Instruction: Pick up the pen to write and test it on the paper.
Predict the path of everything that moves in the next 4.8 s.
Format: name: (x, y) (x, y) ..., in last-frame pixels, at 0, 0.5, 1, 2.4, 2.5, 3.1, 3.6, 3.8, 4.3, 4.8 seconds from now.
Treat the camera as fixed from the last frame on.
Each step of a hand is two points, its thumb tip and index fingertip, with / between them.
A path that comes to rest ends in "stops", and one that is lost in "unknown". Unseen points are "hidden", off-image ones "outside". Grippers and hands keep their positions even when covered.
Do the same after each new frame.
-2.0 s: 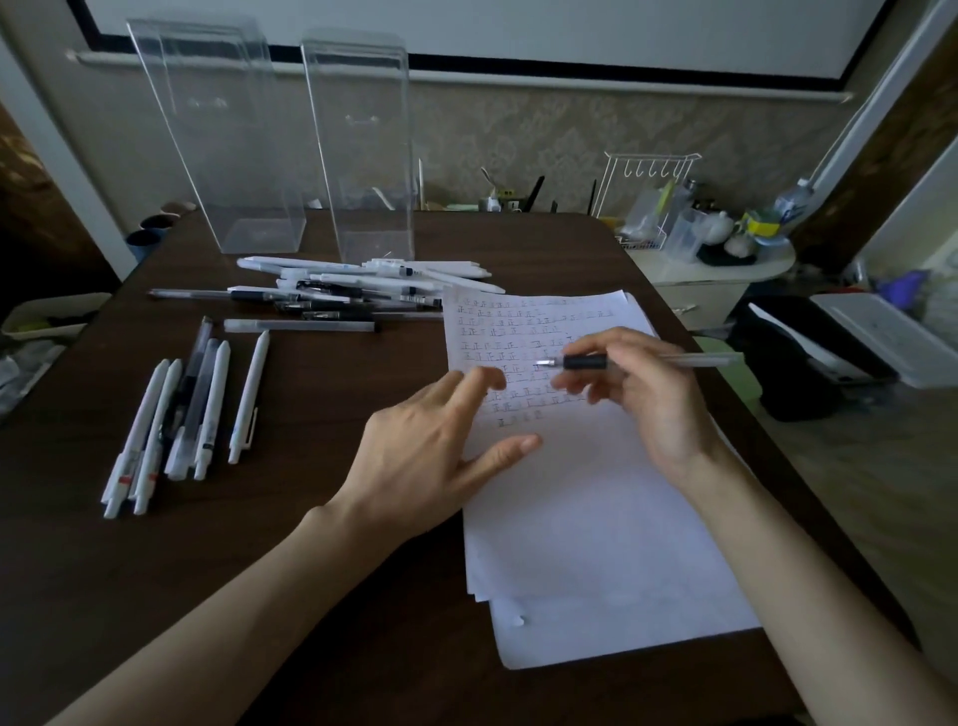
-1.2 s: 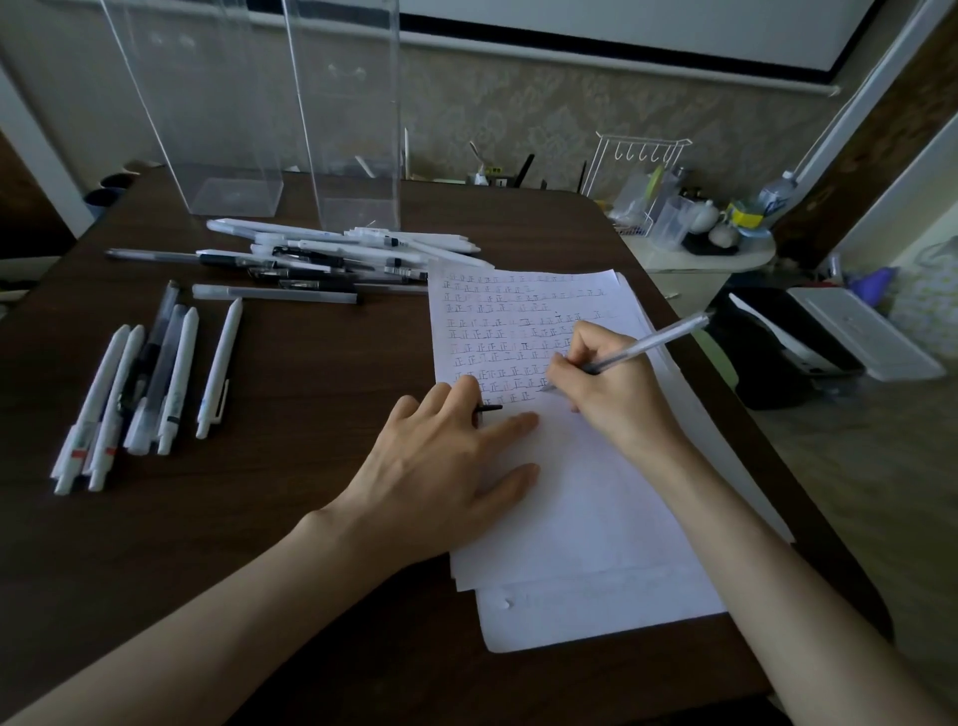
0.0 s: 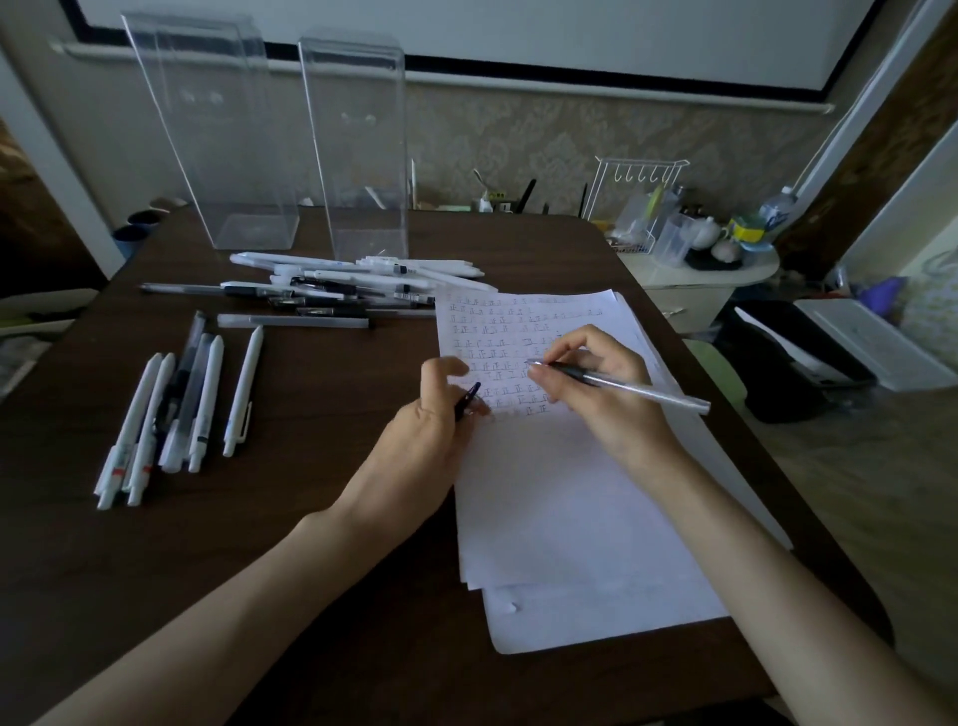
clear pen with black grip: (620, 386) (603, 383) (570, 393) (262, 383) (244, 382) stops
frosted pen with dark end: (293, 322) (293, 322) (293, 322) (460, 362) (505, 365) (578, 372) (659, 341) (648, 354) (628, 362) (632, 362)
left hand: (477, 413)/(479, 369) (493, 415)/(505, 372) (498, 435)/(510, 389) (391, 393)/(363, 332) (460, 381)/(444, 364) (546, 400)/(515, 406) (561, 412)/(531, 373) (576, 472)/(565, 427) (573, 464)/(555, 426) (572, 464)/(555, 430)
right hand: (530, 363)/(543, 368) (548, 360)/(552, 388) (512, 369)/(535, 408) (520, 360)/(522, 360) (551, 356)/(556, 354) (554, 369)/(548, 384) (625, 317)/(597, 337) (570, 355)/(588, 372) (564, 371)/(585, 392) (566, 372)/(585, 394)

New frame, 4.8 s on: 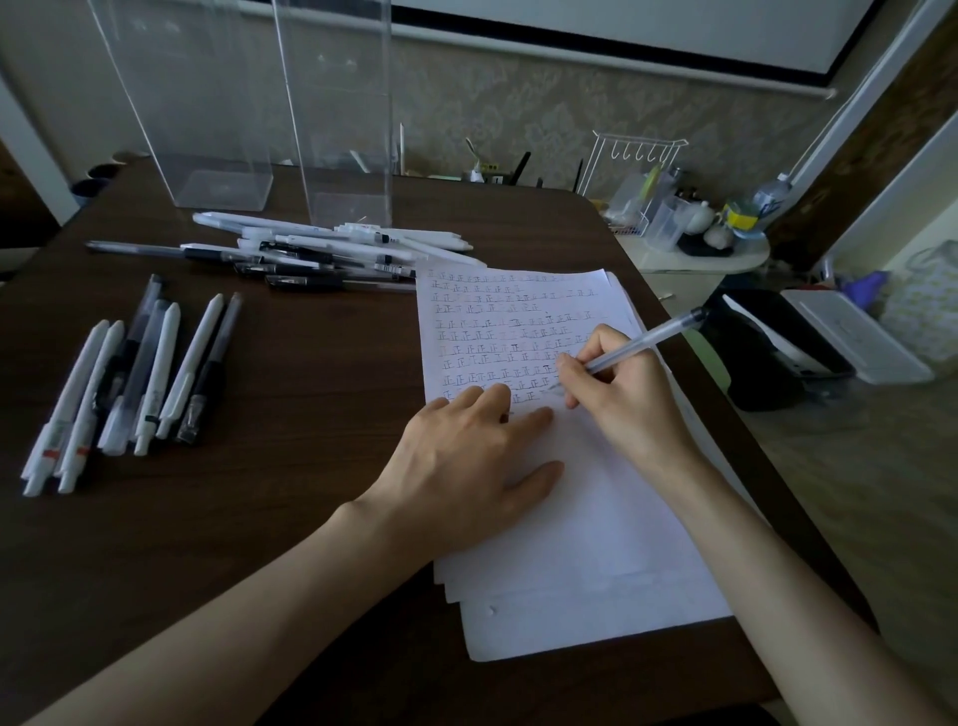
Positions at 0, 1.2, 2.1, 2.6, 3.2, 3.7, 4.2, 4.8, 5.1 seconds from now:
frosted pen with dark end: (629, 349) (644, 350) (562, 349) (200, 368) (164, 337) (214, 361) stops
clear pen with black grip: (341, 283) (341, 283) (341, 283) (341, 283) (340, 282) (400, 343) (551, 375) (569, 385) (677, 354)
left hand: (560, 457)/(543, 419) (513, 391)/(515, 382) (493, 389)/(486, 383) (220, 404)/(192, 408) (233, 381)/(197, 319) (286, 397)/(243, 331) (497, 394)/(488, 382) (526, 406)/(493, 393) (550, 463)/(552, 391)
right hand: (557, 356)/(576, 381) (583, 337)/(577, 356) (511, 333)/(504, 371) (370, 277)/(365, 282) (372, 276)/(376, 271) (433, 354)/(425, 344) (581, 375)/(565, 374) (534, 391)/(520, 389) (583, 328)/(583, 360)

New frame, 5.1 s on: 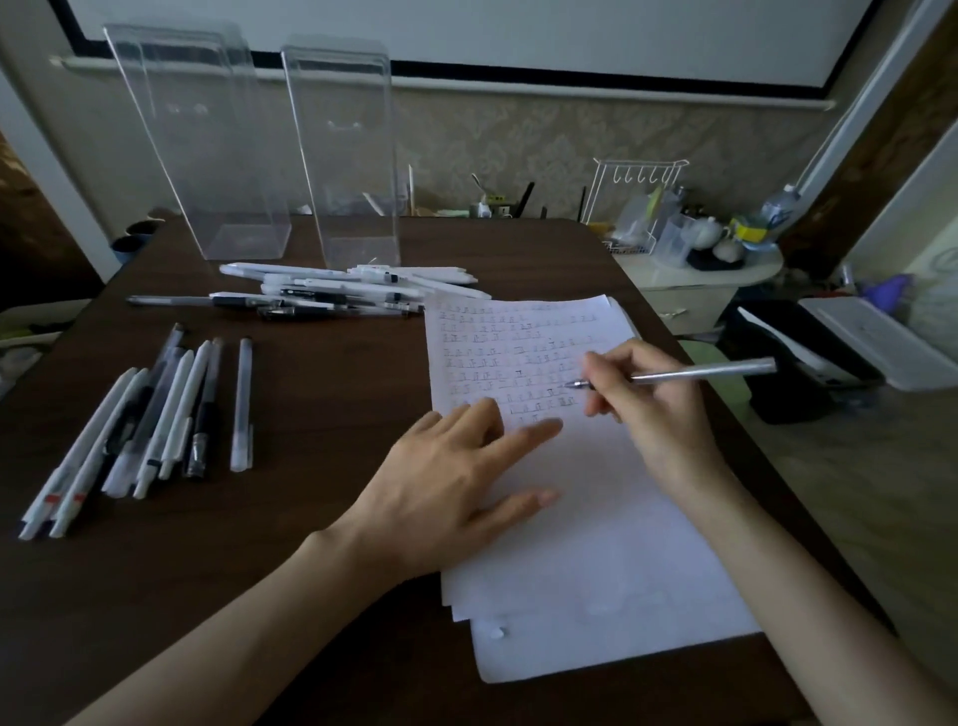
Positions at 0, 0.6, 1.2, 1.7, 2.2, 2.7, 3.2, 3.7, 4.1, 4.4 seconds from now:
clear pen with black grip: (672, 374) (639, 384) (645, 382) (643, 382) (657, 381) (645, 398) (610, 412) (592, 388) (284, 367) (278, 401)
left hand: (552, 485)/(553, 415) (567, 500)/(554, 470) (563, 507)/(550, 464) (562, 510)/(552, 466) (532, 490)/(541, 419) (503, 431)/(505, 414) (511, 439)/(515, 428) (505, 433)/(498, 430) (270, 398)/(252, 422) (292, 433)/(260, 409)
right hand: (580, 354)/(583, 384) (569, 384)/(597, 400) (578, 389)/(605, 403) (574, 393)/(601, 406) (583, 380)/(609, 398) (544, 398)/(576, 406) (556, 379)/(569, 420) (526, 374)/(546, 406) (429, 324)/(421, 323) (400, 293)/(400, 288)

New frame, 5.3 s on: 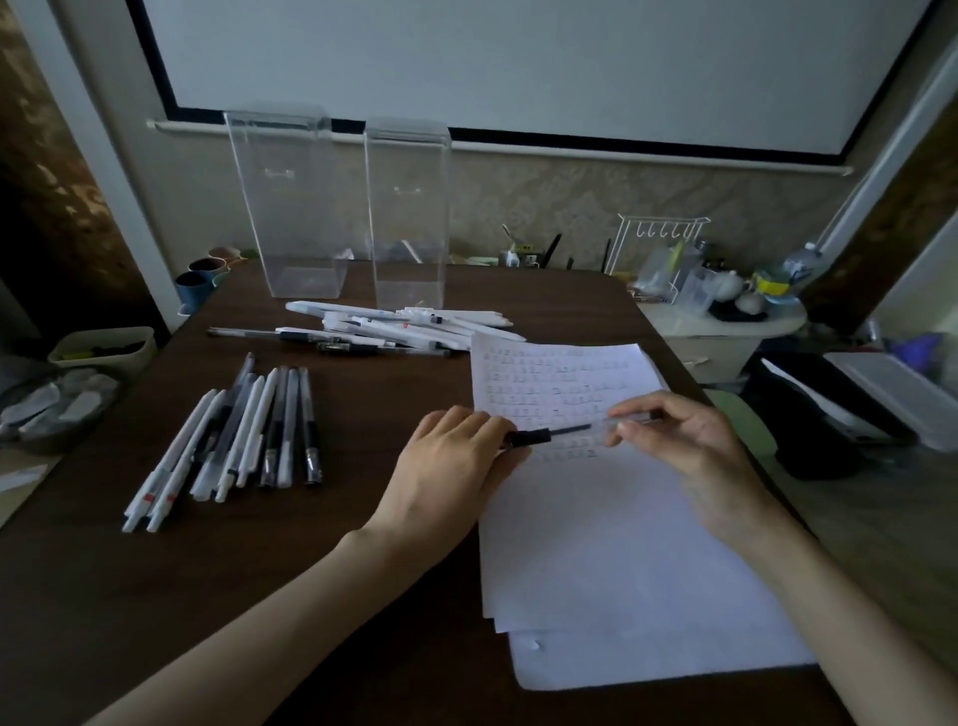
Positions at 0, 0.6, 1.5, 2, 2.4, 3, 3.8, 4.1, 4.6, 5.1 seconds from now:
clear pen with black grip and end: (576, 428) (626, 456) (682, 419) (679, 420) (681, 420) (682, 418) (643, 442) (640, 440) (416, 371) (324, 407)
left hand: (528, 447)/(511, 437) (590, 474)/(554, 468) (585, 526)/(602, 500) (587, 527)/(604, 499) (585, 528)/(601, 501) (576, 521)/(604, 486) (553, 461)/(556, 442) (565, 468)/(555, 449) (408, 407)/(395, 409) (361, 447)/(346, 389)
right hand: (620, 429)/(610, 422) (593, 461)/(586, 464) (612, 422)/(637, 438) (612, 431)/(640, 442) (613, 427)/(642, 441) (613, 430)/(646, 440) (596, 418)/(600, 446) (584, 415)/(588, 454) (473, 355)/(465, 371) (431, 343)/(424, 340)

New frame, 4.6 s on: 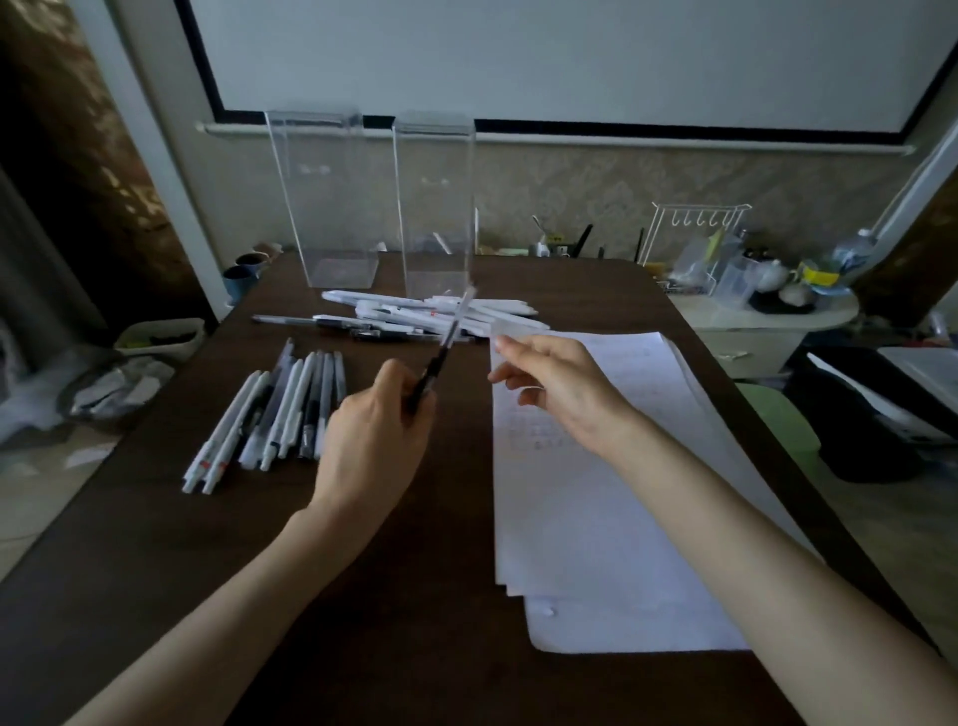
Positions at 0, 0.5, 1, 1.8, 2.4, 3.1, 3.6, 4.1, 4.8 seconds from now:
clear pen with black grip and end: (440, 353) (358, 387) (355, 392) (349, 400) stops
clear pen with black grip and end: (407, 337) (405, 334) (447, 342) (636, 414) (722, 382) (705, 403) (708, 403) (719, 400) (661, 406)
left hand: (433, 388)/(421, 389) (390, 425)/(377, 371) (373, 408)/(355, 359) (599, 434)/(586, 437) (616, 455)/(603, 415) (630, 517)/(635, 483) (630, 515)/(634, 483) (585, 449)/(592, 414) (598, 446)/(600, 437)
right hand: (495, 340)/(488, 355) (457, 330)/(451, 327) (477, 340)/(474, 337) (601, 413)/(595, 421) (681, 355)/(656, 372) (636, 410)/(668, 422) (639, 409)/(668, 421) (639, 387)/(663, 415) (586, 418)/(620, 427)

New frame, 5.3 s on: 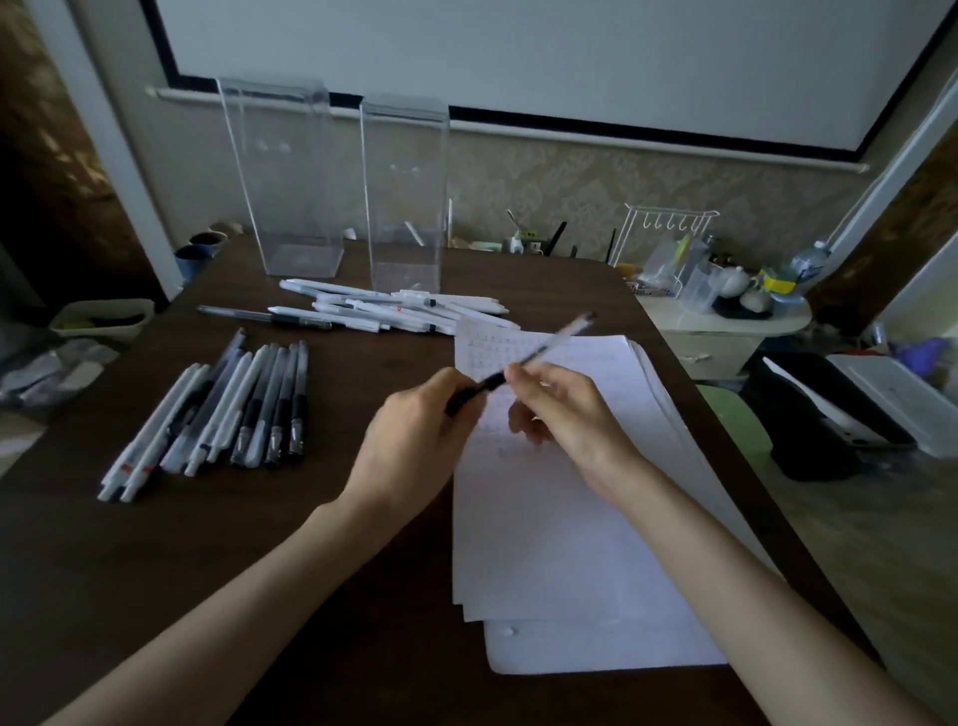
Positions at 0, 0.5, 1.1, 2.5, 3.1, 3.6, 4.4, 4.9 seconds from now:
clear pen with black grip and end: (521, 364) (300, 383) (278, 386) stops
frosted pen with dark end: hidden (395, 315) (466, 378) (685, 414) (669, 406) (672, 407) (686, 402) (645, 414)
left hand: (481, 397)/(477, 394) (282, 402)/(257, 405) (398, 398)/(387, 341) (598, 506)/(600, 461) (593, 503)/(589, 468) (593, 500)/(588, 467) (531, 454)/(558, 406) (566, 446)/(549, 447)
right hand: (504, 363)/(499, 392) (413, 325)/(417, 318) (505, 395)/(506, 392) (611, 408)/(632, 427) (608, 402)/(635, 428) (613, 406)/(638, 426) (615, 389)/(642, 419) (611, 401)/(619, 421)

